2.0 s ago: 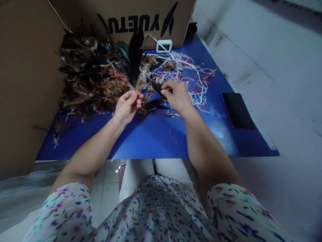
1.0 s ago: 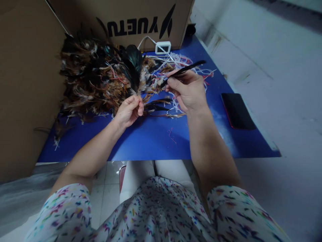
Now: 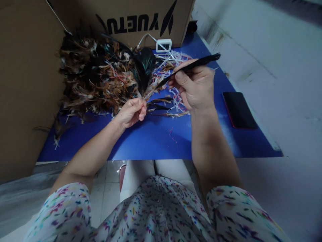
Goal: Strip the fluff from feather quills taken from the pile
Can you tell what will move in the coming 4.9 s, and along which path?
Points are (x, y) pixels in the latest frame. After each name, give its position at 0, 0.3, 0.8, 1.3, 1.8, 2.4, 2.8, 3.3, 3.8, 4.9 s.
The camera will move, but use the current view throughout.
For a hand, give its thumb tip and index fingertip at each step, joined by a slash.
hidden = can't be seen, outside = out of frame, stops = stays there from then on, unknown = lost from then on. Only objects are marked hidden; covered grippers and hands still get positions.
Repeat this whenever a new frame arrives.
bunch of dark feathers: (144, 70) (145, 71) (148, 73) (156, 76) (155, 73) (146, 70) (141, 69) (136, 67) (139, 68) (154, 74)
long black feather: (182, 70) (183, 70) (181, 71) (182, 71) (178, 60) (160, 57) (153, 54) (147, 52) (149, 54) (167, 63)
thin pink thread: (172, 135) (172, 135) (172, 135) (172, 135) (172, 135) (172, 135) (167, 132) (158, 111) hidden hidden
left hand: (150, 99)/(144, 107) (148, 103)/(144, 107) (149, 105)/(145, 109) (151, 107)/(147, 112) (151, 105)/(145, 110) (148, 93)/(142, 102) (145, 90)/(140, 100) (142, 88)/(137, 98) (142, 89)/(138, 99) (152, 103)/(146, 111)
right hand: (174, 69)/(175, 70) (177, 73)/(178, 70) (172, 72)/(169, 74) (168, 79)/(167, 78) (170, 70)/(173, 74) (169, 125)/(173, 126) (170, 131)/(170, 134) (160, 108)/(160, 110) (144, 113)/(140, 115) (180, 85)/(180, 86)

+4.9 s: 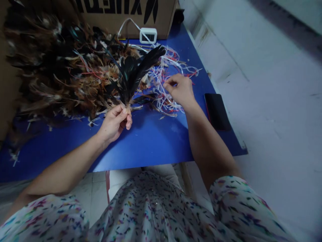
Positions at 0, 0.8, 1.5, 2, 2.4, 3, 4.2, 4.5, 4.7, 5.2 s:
bunch of dark feathers: (132, 76) (129, 76) (126, 76) (132, 82) (145, 90) (146, 90) (143, 87) (142, 86) (142, 86) (144, 88)
long black feather: (146, 63) (142, 63) (138, 63) (148, 72) hidden hidden hidden hidden hidden hidden
short white string: hidden (155, 90) (140, 104) (134, 111) (135, 114) (135, 114) stops
left hand: (131, 110)/(127, 117) (130, 108)/(127, 113) (130, 102)/(127, 110) (135, 107)/(130, 114) (136, 115)/(134, 119) (136, 115)/(133, 119) (138, 113)/(133, 117) (137, 111)/(133, 115) stops
right hand: (164, 85)/(164, 86) (156, 88)/(153, 90) (139, 102)/(144, 100) (132, 110)/(135, 108) (128, 109)/(139, 110) (129, 109)/(139, 108) (129, 112)/(141, 106) (130, 113)/(138, 103) (129, 114)/(137, 103) (127, 110)/(138, 106)

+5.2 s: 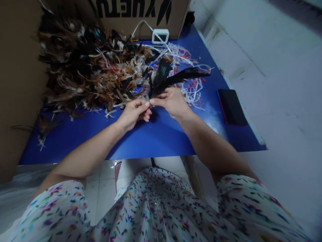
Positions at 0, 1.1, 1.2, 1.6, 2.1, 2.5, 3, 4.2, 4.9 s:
bunch of dark feathers: (162, 79) (159, 82) (158, 82) (156, 84) (158, 79) (157, 79) (148, 86) (147, 92) (148, 94)
left hand: (156, 101)/(149, 108) (149, 98)/(144, 98) (148, 98)/(143, 97) (147, 98)/(145, 98) (147, 101)/(149, 101) (149, 102)/(150, 101) (149, 100)/(147, 101) (145, 96)/(144, 98) (152, 102)/(143, 99)
right hand: (145, 100)/(154, 98) (143, 103)/(151, 99) (144, 104)/(150, 100) (149, 100)/(149, 102) (146, 94)/(149, 98) (150, 95)/(151, 97) (148, 99)/(149, 99) (143, 100)/(147, 101) (153, 102)/(149, 104)

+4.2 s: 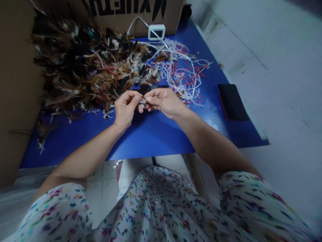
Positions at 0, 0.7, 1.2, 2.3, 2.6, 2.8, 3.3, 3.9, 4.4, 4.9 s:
bunch of dark feathers: (144, 91) (144, 92) (144, 92) (144, 92) (144, 92) (144, 91) (143, 91) (142, 84) stops
left hand: (141, 95)/(141, 97) (149, 101)/(140, 98) (152, 102)/(142, 102) (152, 104)/(145, 103) (152, 104)/(145, 103) (152, 104)/(144, 104) (151, 101)/(141, 101) (150, 103)/(139, 101) (149, 102)/(139, 101) (143, 102)/(141, 105)
right hand: (140, 99)/(144, 100) (150, 100)/(147, 103) (147, 101)/(146, 103) (150, 95)/(145, 96) (149, 102)/(145, 102) (148, 102)/(148, 104) (148, 101)/(148, 104) (146, 99)/(147, 100) (141, 102)/(146, 99) (142, 102)/(144, 98)

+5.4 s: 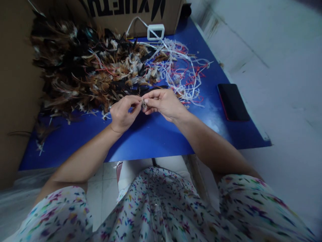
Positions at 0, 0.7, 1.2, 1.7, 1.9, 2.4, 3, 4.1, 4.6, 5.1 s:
bunch of dark feathers: (138, 87) (137, 83) (137, 83) (132, 91) (134, 90) (143, 81) (145, 67) (133, 72) (134, 73) (135, 75)
left hand: (142, 102)/(136, 105) (141, 103)/(135, 104) (142, 105)/(136, 105) (140, 103)/(134, 101) (139, 101)/(132, 97) (138, 98)/(126, 94) (143, 97)/(136, 95) (147, 99)/(140, 103) stops
right hand: (139, 101)/(142, 99) (140, 102)/(140, 99) (140, 103)/(142, 101) (142, 99)/(145, 96) (143, 95)/(146, 94) (143, 94)/(148, 94) (146, 98)/(146, 97) (144, 98)/(144, 98) (143, 99)/(147, 101) (148, 101)/(149, 100)

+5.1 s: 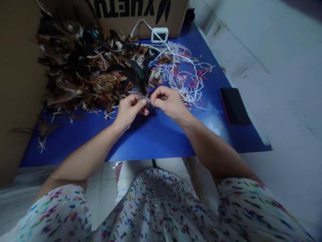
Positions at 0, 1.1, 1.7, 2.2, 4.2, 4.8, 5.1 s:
bunch of dark feathers: (139, 76) (149, 75) (151, 75) (141, 78) (43, 120) (47, 127) (42, 122)
left hand: (151, 100)/(144, 103) (149, 100)/(145, 100) (150, 101)/(146, 104) (150, 100)/(145, 105) (55, 145)/(50, 146) (51, 144)/(43, 143) (68, 130)/(70, 129)
right hand: (152, 102)/(152, 101) (147, 96)/(152, 100) (149, 96)/(153, 101) (148, 99)/(150, 104) (150, 103)/(150, 105) (152, 100)/(151, 103) (152, 99)/(152, 102)

